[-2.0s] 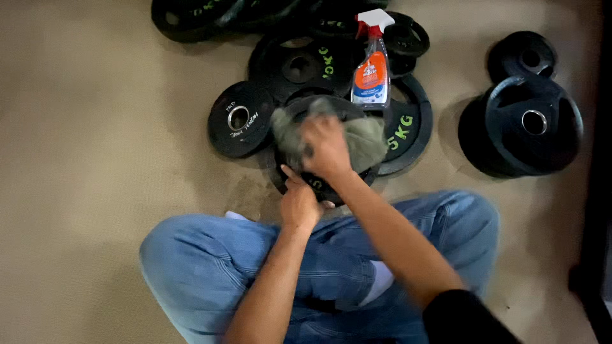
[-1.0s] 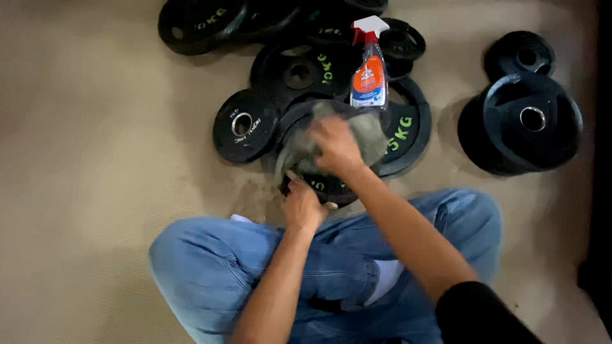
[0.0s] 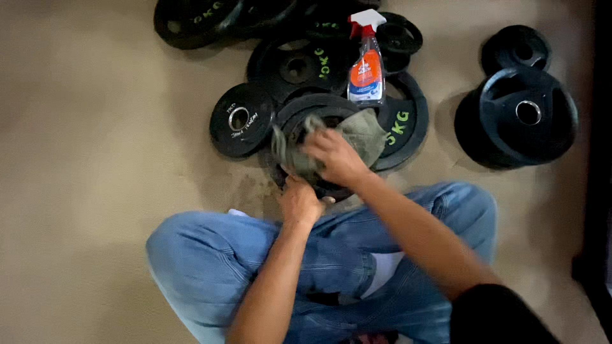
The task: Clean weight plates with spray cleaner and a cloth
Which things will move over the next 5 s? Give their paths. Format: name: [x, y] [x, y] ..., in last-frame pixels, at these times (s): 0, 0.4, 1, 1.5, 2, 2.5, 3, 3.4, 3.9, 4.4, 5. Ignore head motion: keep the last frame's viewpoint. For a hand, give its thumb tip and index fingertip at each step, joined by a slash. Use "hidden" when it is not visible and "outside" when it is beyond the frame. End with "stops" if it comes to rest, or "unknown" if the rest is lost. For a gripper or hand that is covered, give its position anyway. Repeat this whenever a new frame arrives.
gray-green cleaning cloth: [331, 143] [342, 159] [349, 167] [336, 159] [331, 145] [311, 149] [311, 152] [311, 152] [307, 142] [322, 152] [324, 151]
right hand: [319, 165]/[309, 143] [346, 180]/[343, 159] [353, 187]/[347, 166] [343, 174]/[329, 163] [319, 153]/[303, 136] [314, 164]/[294, 148] [315, 159]/[296, 148] [319, 156]/[302, 144] [325, 141]/[319, 137] [324, 168]/[306, 152] [319, 160]/[304, 155]

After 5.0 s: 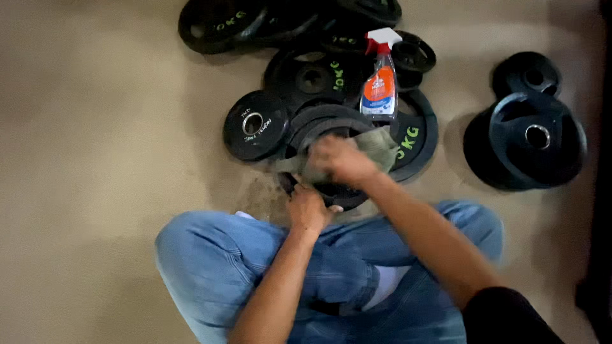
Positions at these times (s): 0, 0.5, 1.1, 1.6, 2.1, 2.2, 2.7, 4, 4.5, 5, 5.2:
gray-green cleaning cloth: [344, 157] [346, 157] [353, 167] [355, 190] [420, 183] stops
black 5 kg weight plate: [338, 163] [336, 165] [340, 163] [340, 163] [341, 164] [342, 163] [339, 162] [315, 183] [335, 163] [334, 154] [333, 159]
left hand: [341, 207]/[300, 178] [339, 209]/[297, 178] [340, 209]/[294, 172] [331, 207]/[294, 172] [342, 207]/[295, 172] [341, 206]/[295, 169] [324, 168]/[293, 166] [317, 172]/[291, 144] [311, 182]/[305, 192] [335, 189]/[319, 192] [333, 196]/[329, 202]
right hand: [331, 166]/[317, 160] [330, 167]/[314, 160] [362, 179]/[350, 160] [363, 210]/[354, 198] [412, 180]/[432, 165] [393, 160]/[415, 144] [368, 165]/[387, 161] [327, 216]/[324, 206] [337, 193]/[343, 193] [343, 180]/[347, 183] [339, 184]/[351, 197]

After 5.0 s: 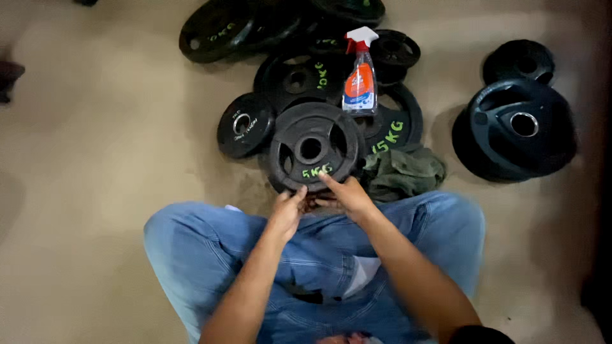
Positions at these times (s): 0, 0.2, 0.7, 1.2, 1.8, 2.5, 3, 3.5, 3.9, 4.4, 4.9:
black 5 kg weight plate: [311, 149] [312, 154] [313, 155] [315, 159] [316, 160] [315, 164] [318, 171] [311, 162] [315, 165] [328, 145] [329, 145]
spray bottle with orange label: [361, 79] [361, 79] [361, 79] [361, 79] [406, 73] [371, 176] [343, 179] [352, 173] [359, 170] [371, 173] [373, 174]
left hand: [311, 181]/[302, 187] [314, 190]/[312, 197] [312, 192]/[303, 201] [312, 198]/[308, 207] [320, 204]/[314, 215] [322, 213]/[316, 224] [319, 209]/[319, 220] [288, 198]/[289, 202] [308, 206]/[297, 208] [330, 192]/[304, 187] [330, 190]/[305, 185]
right hand: [314, 172]/[326, 177] [311, 176]/[330, 190] [325, 183]/[345, 199] [345, 145]/[357, 155] [387, 107]/[404, 98] [354, 164]/[359, 144] [311, 158]/[321, 163] [321, 150]/[332, 155] [328, 143]/[341, 154] [342, 152]/[352, 155] [343, 162]/[350, 163]

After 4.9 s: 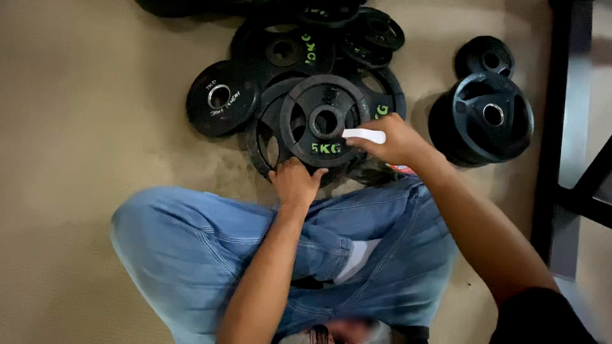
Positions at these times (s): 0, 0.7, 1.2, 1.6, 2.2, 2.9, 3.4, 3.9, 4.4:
gray-green cleaning cloth: [377, 172] [377, 172] [377, 172] [377, 172] [377, 172] [377, 172] [397, 137] [359, 94] [317, 89]
spray bottle with orange label: [387, 154] [384, 124] [406, 142] [392, 147] [436, 80] [442, 77] stops
left hand: [325, 170]/[296, 164] [325, 171]/[297, 166] [325, 170]/[298, 166] [325, 169]/[299, 167] [325, 167]/[297, 170] [327, 170]/[306, 175] [327, 167]/[305, 164] [320, 170]/[280, 106] [321, 167]/[277, 107]
right hand: [350, 141]/[355, 142] [348, 93]/[358, 100] [371, 129]/[377, 132] [360, 146]/[360, 143] [444, 41]/[451, 29] [439, 99]/[494, 95] [411, 140]/[421, 129] [351, 101]/[375, 81] [313, 112]/[321, 96]

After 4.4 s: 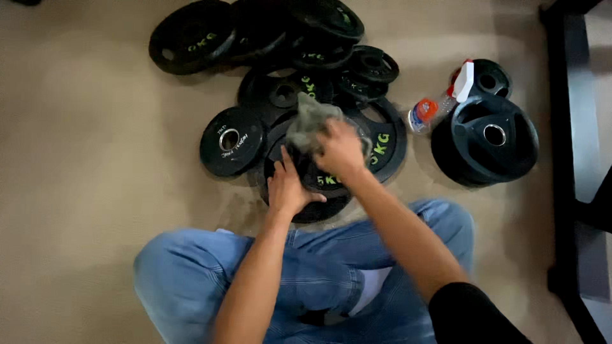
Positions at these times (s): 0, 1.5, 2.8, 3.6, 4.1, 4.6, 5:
gray-green cleaning cloth: [319, 126] [323, 124] [311, 172] [330, 181] [330, 189] [329, 181] [334, 186]
left hand: [326, 202]/[281, 149] [331, 202]/[284, 151] [303, 196]/[294, 171] [326, 200]/[287, 151] stops
right hand: [316, 149]/[323, 135] [320, 159]/[324, 140] [331, 206]/[319, 187] [370, 193]/[349, 186] [367, 202]/[350, 190] [368, 189]/[352, 181] [368, 190]/[356, 183]

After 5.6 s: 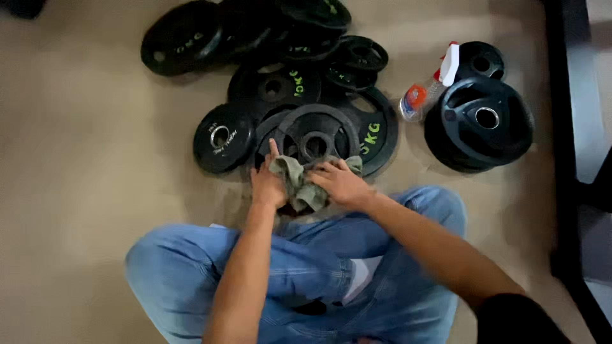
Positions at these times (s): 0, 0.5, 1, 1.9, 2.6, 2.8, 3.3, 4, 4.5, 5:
gray-green cleaning cloth: [308, 182] [307, 165] [297, 153] [359, 126] [380, 126] [376, 111] [322, 138] [340, 115] [334, 119] [340, 95]
black 5 kg weight plate: [316, 147] [317, 146] [316, 146] [327, 151] [325, 146] [330, 154] [332, 171] [329, 170] [327, 166] [315, 144]
left hand: [287, 191]/[272, 140] [310, 188]/[271, 141] [316, 185]/[290, 163] [302, 151]/[293, 146] [319, 141]/[308, 126] [330, 159]/[325, 137] [336, 159]/[326, 177] [338, 167]/[331, 162] [342, 168]/[331, 144] [317, 152]/[312, 140]
right hand: [325, 185]/[309, 179] [334, 176]/[320, 168] [327, 165]/[312, 157] [367, 135]/[371, 128] [397, 123]/[397, 116] [383, 125]/[394, 103] [353, 149]/[336, 104] [357, 116]/[340, 117] [356, 127]/[340, 111] [339, 132]/[346, 113]

